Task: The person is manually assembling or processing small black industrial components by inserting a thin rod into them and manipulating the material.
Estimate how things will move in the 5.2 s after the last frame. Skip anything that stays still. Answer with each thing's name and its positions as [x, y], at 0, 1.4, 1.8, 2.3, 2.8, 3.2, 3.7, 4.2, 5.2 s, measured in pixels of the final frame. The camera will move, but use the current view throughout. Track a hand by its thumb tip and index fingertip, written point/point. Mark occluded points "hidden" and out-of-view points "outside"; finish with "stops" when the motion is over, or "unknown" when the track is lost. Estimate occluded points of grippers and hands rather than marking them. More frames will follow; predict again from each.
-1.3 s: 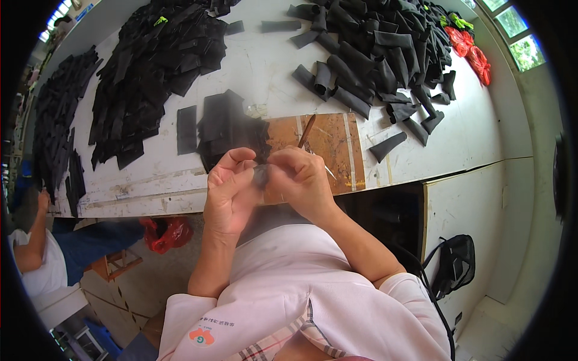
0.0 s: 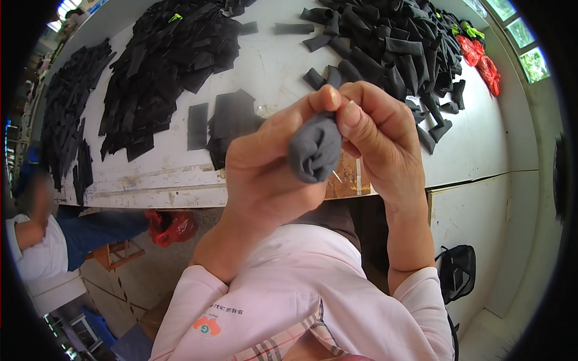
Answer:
black fabric sleeve: [315, 147] [326, 137] [312, 131] [317, 127] [320, 131] [326, 133] [305, 129] [304, 133] [309, 123]
left hand: [300, 113]/[326, 99] [311, 129]/[310, 122] [302, 137]/[306, 131] [332, 136]/[332, 125] [335, 142]/[331, 135] [334, 137]/[330, 133] [278, 110]/[292, 110] [239, 111]/[276, 93] [290, 114]/[279, 79]
right hand: [337, 105]/[338, 125] [322, 145]/[326, 129] [318, 154]/[322, 146] [315, 149]/[313, 144] [311, 157]/[312, 156] [311, 155]/[311, 156] [312, 156]/[318, 156] [329, 161]/[337, 158] [316, 153]/[325, 152]

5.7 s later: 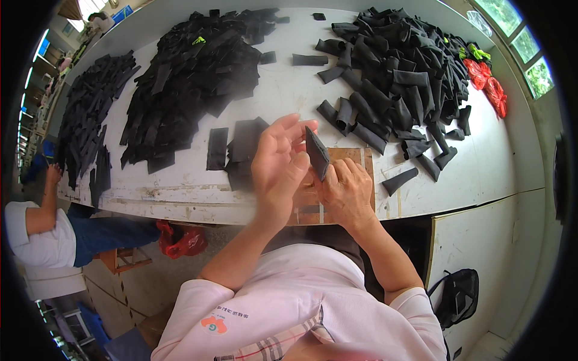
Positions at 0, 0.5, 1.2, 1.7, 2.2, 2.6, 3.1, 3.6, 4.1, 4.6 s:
black fabric sleeve: [317, 153] [319, 155] [351, 115] hidden hidden hidden hidden hidden hidden hidden
black fabric sleeve: [218, 149] [218, 149] [215, 140] [269, 178] [301, 205] [308, 217] [312, 205] [309, 201] [320, 222] [317, 181]
left hand: [305, 152]/[299, 120] [299, 124]/[310, 135] [224, 141]/[212, 139] [274, 192]/[266, 182] [289, 207]/[293, 187] [297, 201]/[300, 197] [305, 199]/[303, 195] [306, 205]/[305, 192] [308, 223]/[318, 203] [309, 176]/[311, 163]
right hand: [318, 183]/[329, 179] [320, 173]/[329, 174] [347, 151]/[351, 159] [286, 196]/[293, 175] [308, 206]/[314, 203] [315, 214]/[318, 207] [307, 209]/[312, 194] [317, 200]/[317, 199] [324, 200]/[321, 205] [330, 164]/[336, 170]

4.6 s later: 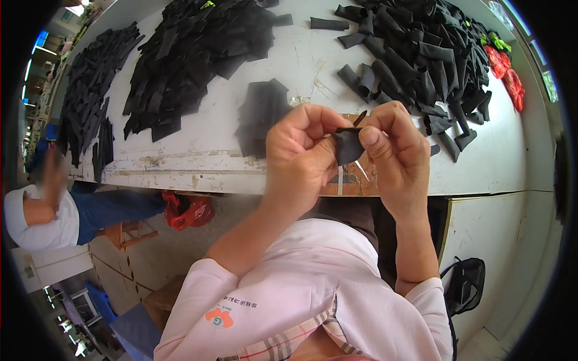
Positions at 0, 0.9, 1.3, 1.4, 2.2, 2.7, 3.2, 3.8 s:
black fabric sleeve: [349, 145] [312, 109] [282, 82] [280, 90] [339, 127] [346, 122] [351, 121] [357, 128]
left hand: [340, 140]/[343, 125] [299, 103]/[318, 95] [271, 84]/[276, 81] [275, 97]/[291, 92] [334, 123]/[337, 103] [344, 125]/[343, 120] [362, 128]/[365, 123] [365, 140]/[362, 128]
right hand: [365, 127]/[370, 135] [339, 105]/[330, 122] [300, 92]/[298, 103] [305, 99]/[301, 108] [361, 126]/[355, 124] [345, 139]/[350, 136] [335, 154]/[350, 136] [339, 147]/[340, 144]

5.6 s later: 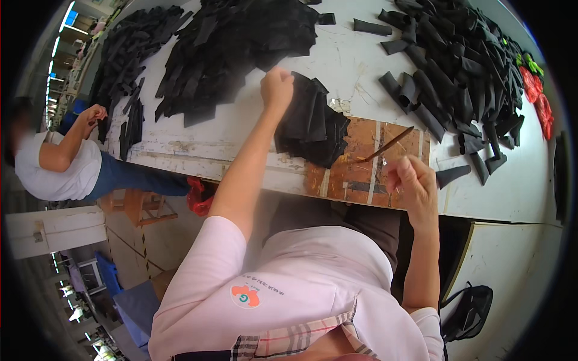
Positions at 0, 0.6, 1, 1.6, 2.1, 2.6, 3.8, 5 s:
black fabric sleeve: [296, 88] [377, 176] [393, 180] [385, 168] [361, 185] [372, 189] [409, 141] [389, 129]
left hand: [292, 76]/[284, 75] [346, 134]/[353, 129] [357, 193]/[366, 176] [362, 183]/[358, 179] [360, 181]/[359, 168] [364, 191]/[372, 169] [392, 134]/[394, 107] [378, 128]/[377, 108]
right hand: [411, 153]/[395, 167] [375, 173]/[373, 167] [397, 176]/[387, 171] [381, 193]/[388, 188] [368, 182]/[367, 182] [383, 179]/[378, 188] [405, 112]/[400, 131] [395, 122]/[386, 136]

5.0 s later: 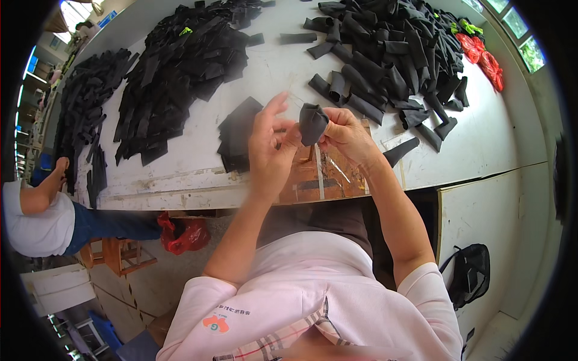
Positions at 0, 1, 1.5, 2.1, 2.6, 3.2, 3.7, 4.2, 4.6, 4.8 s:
black fabric sleeve: [312, 124] [326, 116] [330, 126] [303, 120] [318, 108] hidden hidden hidden hidden hidden
black fabric sleeve: hidden hidden hidden hidden hidden [233, 115] [301, 190] [308, 184] [300, 165] [294, 166]
left hand: [300, 125]/[296, 107] [333, 128]/[337, 126] [330, 125]/[328, 122] [271, 106]/[282, 101] [281, 101]/[289, 97] [233, 125]/[230, 124] [266, 177]/[274, 171] [297, 184]/[297, 181] [288, 171]/[288, 168] [288, 177]/[284, 162]
right hand: [317, 115]/[313, 131] [315, 141]/[326, 152] [313, 146]/[315, 148] [309, 143]/[314, 143] [321, 130]/[327, 141] [306, 162]/[314, 161] [304, 186]/[316, 185] [307, 186]/[317, 168] [303, 179]/[302, 169] [307, 172]/[307, 167]

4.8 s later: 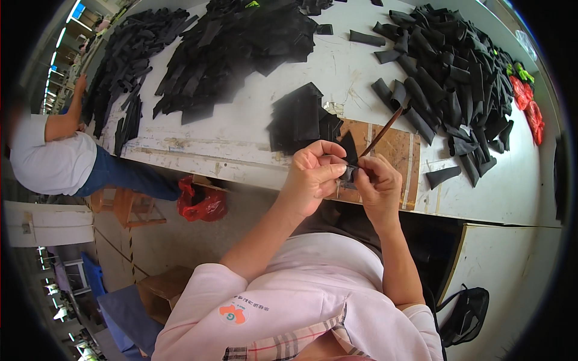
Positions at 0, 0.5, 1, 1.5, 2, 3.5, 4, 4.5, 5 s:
black fabric sleeve: [349, 161] [352, 164] [378, 158] [391, 115] [370, 116] [390, 125] [372, 122] hidden hidden
black fabric sleeve: hidden hidden hidden hidden hidden hidden hidden [299, 92] [344, 151]
left hand: [341, 169]/[340, 154] [341, 171]/[341, 155] [371, 157]/[373, 144] [376, 93]/[413, 79] [350, 116]/[373, 98] [400, 139]/[399, 129] [358, 99]/[367, 99] [285, 87]/[281, 84] [346, 149]/[342, 145]
right hand: [358, 170]/[359, 165] [362, 166]/[359, 173] [392, 154]/[391, 161] [414, 89]/[403, 114] [382, 108]/[377, 127] [370, 148]/[369, 152] [364, 145]/[372, 151] [415, 127]/[397, 141] [337, 174]/[326, 166]

